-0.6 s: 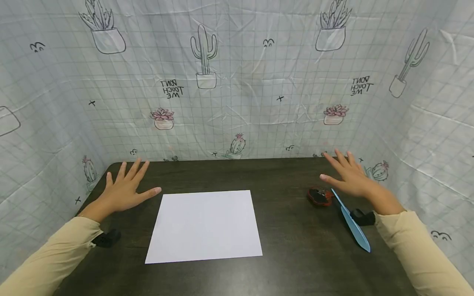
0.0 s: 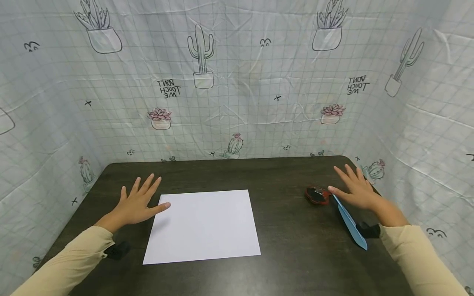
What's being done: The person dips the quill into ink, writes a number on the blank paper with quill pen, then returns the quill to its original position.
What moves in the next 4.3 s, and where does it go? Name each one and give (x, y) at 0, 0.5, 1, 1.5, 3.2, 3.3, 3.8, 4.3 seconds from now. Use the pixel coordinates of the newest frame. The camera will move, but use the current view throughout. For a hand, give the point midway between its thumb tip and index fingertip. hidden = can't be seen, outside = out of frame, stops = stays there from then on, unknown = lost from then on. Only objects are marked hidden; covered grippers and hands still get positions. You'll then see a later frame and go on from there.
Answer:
left hand: (174, 190) (179, 208) (178, 217) (175, 221) unknown
right hand: (338, 175) (341, 187) (340, 195) (337, 198) (338, 200) (338, 200) (338, 200) (340, 193)

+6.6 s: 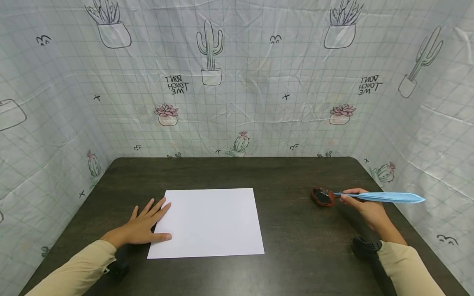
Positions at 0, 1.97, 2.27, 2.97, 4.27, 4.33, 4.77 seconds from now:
blue feather quill pen: (376, 197) (348, 180) stops
right hand: (347, 195) (333, 193) stops

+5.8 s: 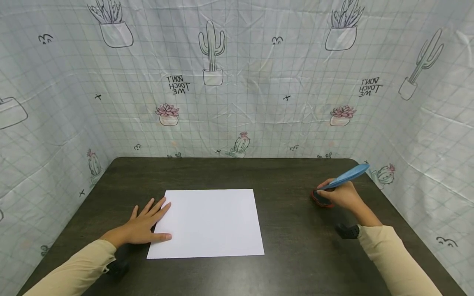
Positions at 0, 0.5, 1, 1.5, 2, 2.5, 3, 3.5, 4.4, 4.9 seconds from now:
blue feather quill pen: (341, 178) (301, 178) (262, 182) (239, 190) (234, 189) (234, 190) (234, 190) (229, 193) (223, 201) (228, 201)
right hand: (324, 190) (286, 187) (250, 192) (229, 199) (226, 200) (228, 200) (226, 200) (222, 203) (216, 215) (220, 219)

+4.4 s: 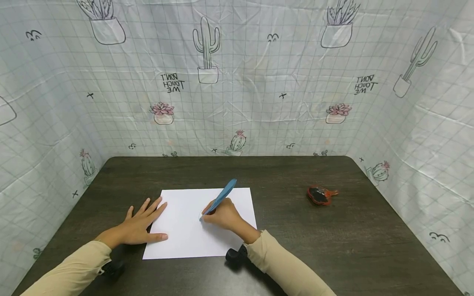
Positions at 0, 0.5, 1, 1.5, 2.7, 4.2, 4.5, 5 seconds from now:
blue feather quill pen: (219, 200) (224, 201) (228, 201) (234, 200) (231, 195) (222, 199) (226, 195) (248, 185)
right hand: (213, 215) (217, 218) (222, 218) (227, 216) (223, 207) (213, 212) (214, 205) (233, 191)

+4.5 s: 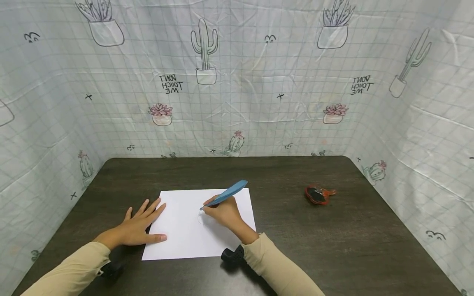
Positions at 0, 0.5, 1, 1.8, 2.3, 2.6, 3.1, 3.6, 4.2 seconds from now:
blue feather quill pen: (224, 195) (246, 185) (281, 179) (337, 179) (358, 183) (362, 183) (352, 195) (344, 198) (336, 205)
right hand: (213, 205) (231, 191) (264, 184) (313, 178) (334, 180) (340, 180) (344, 181) stops

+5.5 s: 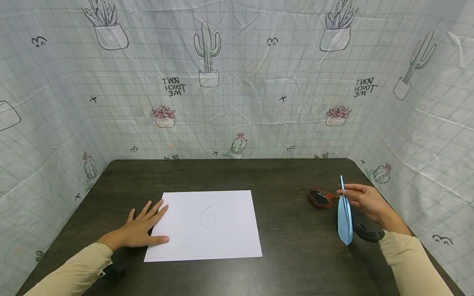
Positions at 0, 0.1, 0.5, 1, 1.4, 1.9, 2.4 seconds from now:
blue feather quill pen: (344, 210) (348, 211) (355, 215) (358, 218) stops
right hand: (346, 188) (347, 189) (348, 195) (350, 200) stops

